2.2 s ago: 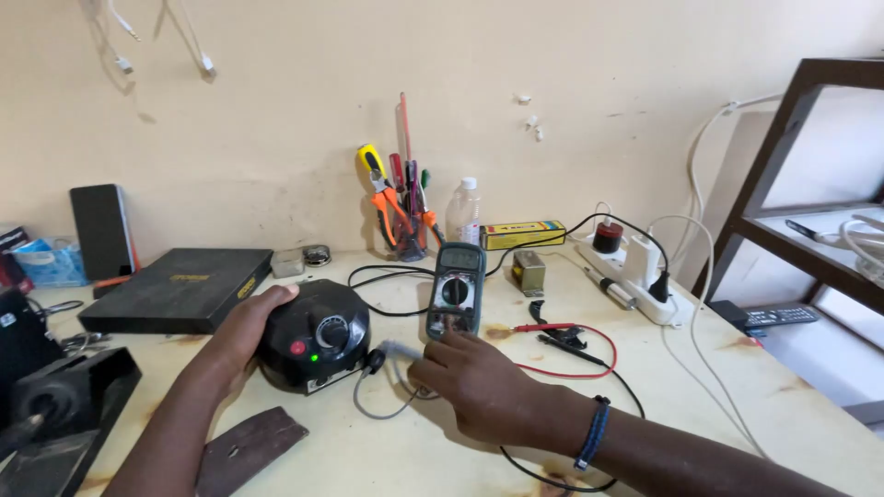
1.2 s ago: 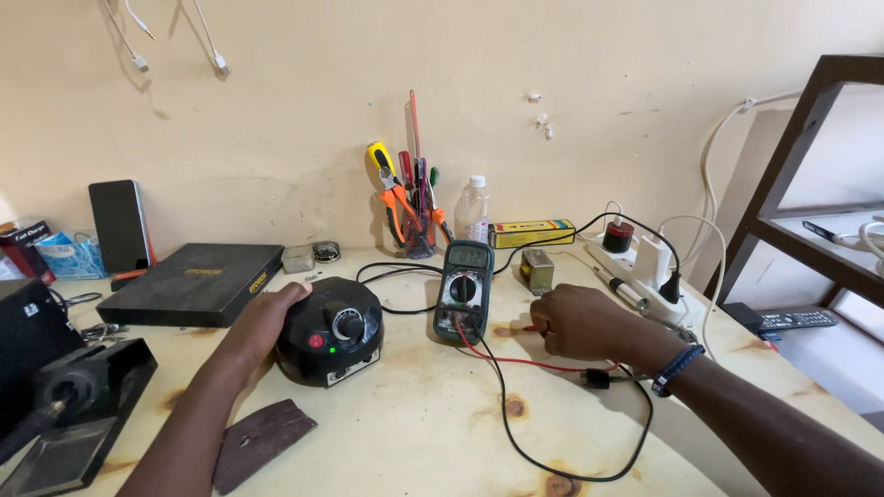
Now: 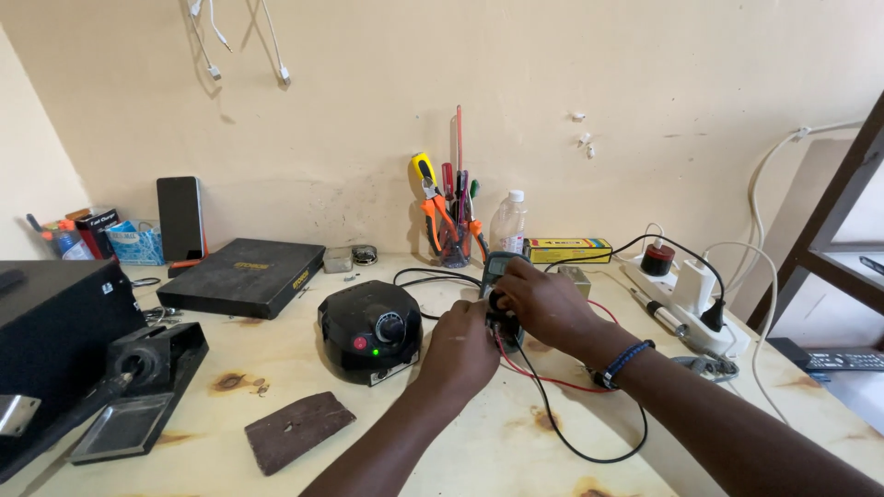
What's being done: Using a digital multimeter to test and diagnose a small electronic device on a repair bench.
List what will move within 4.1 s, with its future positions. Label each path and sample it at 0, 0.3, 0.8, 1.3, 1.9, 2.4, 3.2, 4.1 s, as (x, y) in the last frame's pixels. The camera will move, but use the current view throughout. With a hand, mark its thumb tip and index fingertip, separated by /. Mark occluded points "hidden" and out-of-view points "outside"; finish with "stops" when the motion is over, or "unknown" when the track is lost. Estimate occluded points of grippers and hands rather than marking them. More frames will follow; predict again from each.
red test probe with lead: hidden hidden hidden hidden (469, 338) (365, 298) (423, 322) (374, 314)
black test probe with lead: hidden hidden hidden hidden hidden (584, 211) (440, 297) (343, 306)
left hand: (490, 330)/(488, 325) (482, 329)/(484, 324) (492, 330)/(489, 318) (477, 301)/(480, 279) (437, 345)/(463, 315) (359, 304)/(366, 291) (428, 324)/(433, 306) (382, 338)/(391, 281)
right hand: (503, 300)/(506, 296) (498, 299)/(510, 299) (499, 296)/(512, 301) (526, 297)/(508, 278) (449, 347)/(437, 305) (577, 205)/(576, 190) (452, 320)/(423, 316) (459, 360)/(427, 349)

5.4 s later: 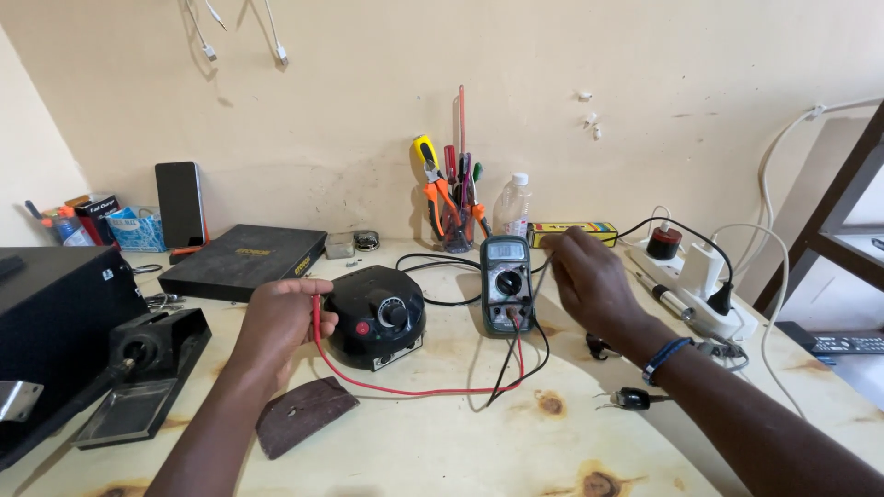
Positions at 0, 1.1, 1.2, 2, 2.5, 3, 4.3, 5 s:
black rounded control unit with knob: (374, 318) (374, 318) (374, 318) (374, 318) (374, 318) (376, 319) (388, 301) (408, 286)
red test probe with lead: (316, 312) (314, 340) (313, 340) (313, 341) (309, 337) (298, 385) (320, 363) (326, 303)
black test probe with lead: (551, 257) (505, 295) (505, 294) (506, 295) (547, 269) (439, 284) (454, 290) (460, 309)
left hand: (300, 311)/(328, 288) (319, 302)/(330, 295) (319, 301)/(329, 295) (320, 301)/(330, 294) (304, 291)/(330, 284) (369, 292)/(317, 296) (330, 299)/(341, 309) (338, 300)/(335, 276)
right hand: (550, 257)/(537, 245) (510, 285)/(505, 282) (510, 285)/(507, 281) (511, 286)/(505, 283) (534, 229)/(516, 247) (442, 314)/(418, 299) (422, 335)/(434, 263) (429, 324)/(447, 252)

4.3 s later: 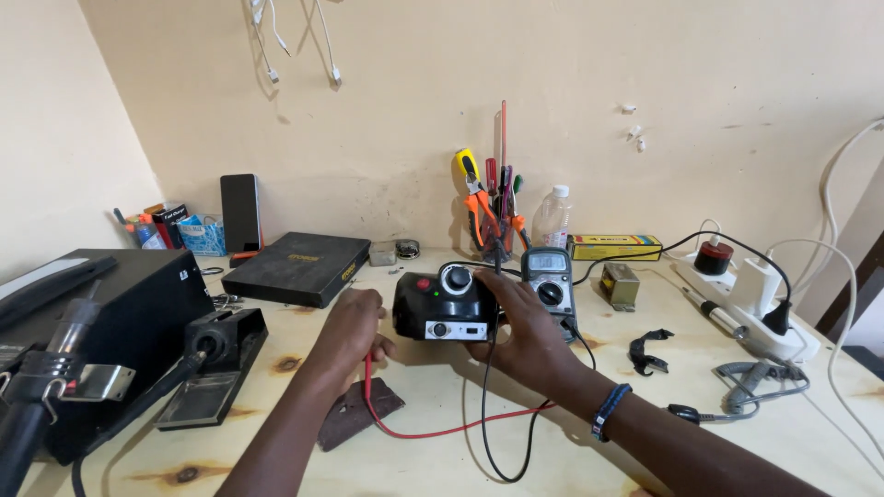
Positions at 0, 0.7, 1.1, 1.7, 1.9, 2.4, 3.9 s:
black rounded control unit with knob: (445, 304) (456, 291) (461, 285) stops
red test probe with lead: (369, 362) (375, 305) (392, 289) (422, 290) (425, 290) stops
black test probe with lead: (497, 297) (503, 316) (507, 311) (498, 322) (500, 326) (497, 330) (503, 318)
left hand: (379, 302)/(388, 312) (386, 303)/(385, 281) (395, 311)/(394, 265) (438, 293)/(443, 286) (438, 296)/(441, 288) (440, 298)/(444, 296) (447, 305)/(438, 255)
right hand: (466, 340)/(478, 270) (472, 329)/(491, 260) (475, 322)/(498, 260) (472, 316)/(496, 259) (471, 316)/(496, 261) (470, 323)/(495, 263) (478, 322)/(494, 256)

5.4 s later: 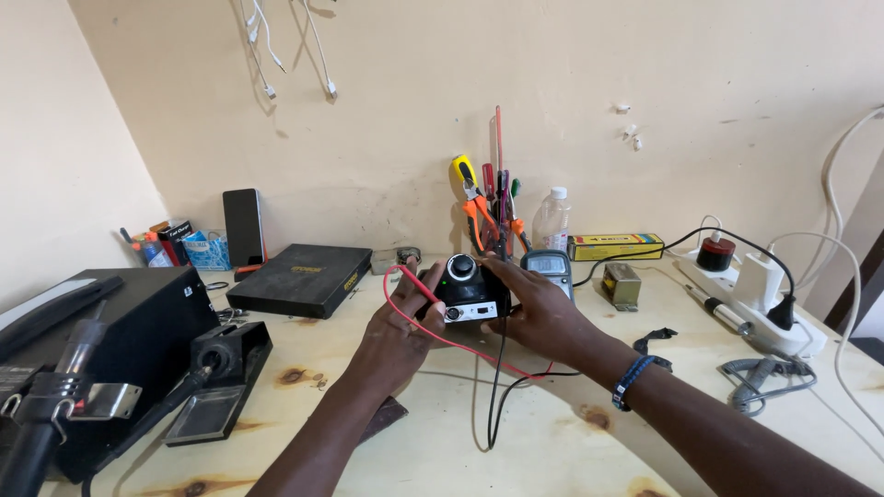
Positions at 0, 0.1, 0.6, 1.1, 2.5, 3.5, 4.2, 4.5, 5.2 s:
black rounded control unit with knob: (466, 290) (467, 290) (466, 287) (467, 282) (463, 275) stops
red test probe with lead: (420, 286) (420, 285) (424, 282) (417, 301) (412, 299) stops
black test probe with lead: (506, 309) (507, 310) (506, 309) (509, 309) (488, 289) (478, 298) stops
right hand: (489, 323)/(483, 256) (489, 324)/(482, 256) (490, 322)/(484, 256) (492, 323)/(489, 254) (490, 279)/(472, 290) (485, 290)/(469, 291) (472, 305)/(454, 295) (467, 309)/(455, 296) (474, 303)/(459, 291)

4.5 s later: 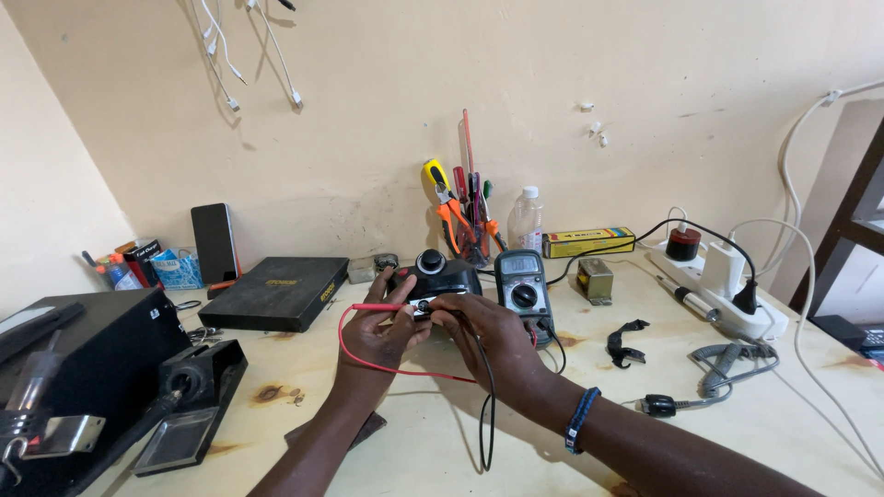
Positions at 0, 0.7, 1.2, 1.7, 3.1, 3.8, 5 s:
red test probe with lead: (380, 306) (380, 305) (384, 307) (387, 305) (393, 301) (399, 305) (390, 300)

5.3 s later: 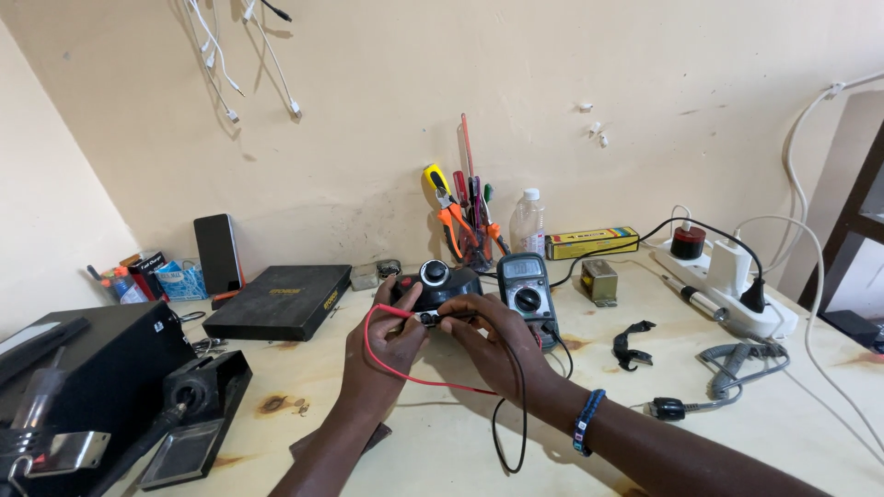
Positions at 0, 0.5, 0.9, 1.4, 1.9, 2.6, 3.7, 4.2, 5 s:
black rounded control unit with knob: (437, 289) (432, 291) (430, 293) (430, 292) (426, 295) (443, 302) (430, 322) (432, 325) (418, 334)
red test probe with lead: (395, 311) (393, 313) (392, 317) (393, 316) (389, 315) (386, 320) (351, 352) (364, 350) (333, 346)
black test probe with lead: (457, 315) (445, 321) (446, 322) (446, 321) (458, 312) (401, 387) (408, 403) (453, 406) (490, 418)
left hand: (418, 322)/(420, 292) (415, 323)/(416, 291) (416, 324)/(415, 292) (416, 325)/(417, 296) (411, 325)/(416, 293) (407, 331)/(419, 298) (380, 343)/(393, 337) (382, 342)/(388, 346) (354, 311)/(357, 316)
right hand: (447, 322)/(439, 312) (434, 327)/(433, 317) (439, 327)/(431, 316) (441, 325)/(432, 317) (444, 322)/(436, 313) (415, 403)/(389, 395) (412, 430)/(418, 428) (449, 395)/(420, 374) (485, 385)/(451, 380)

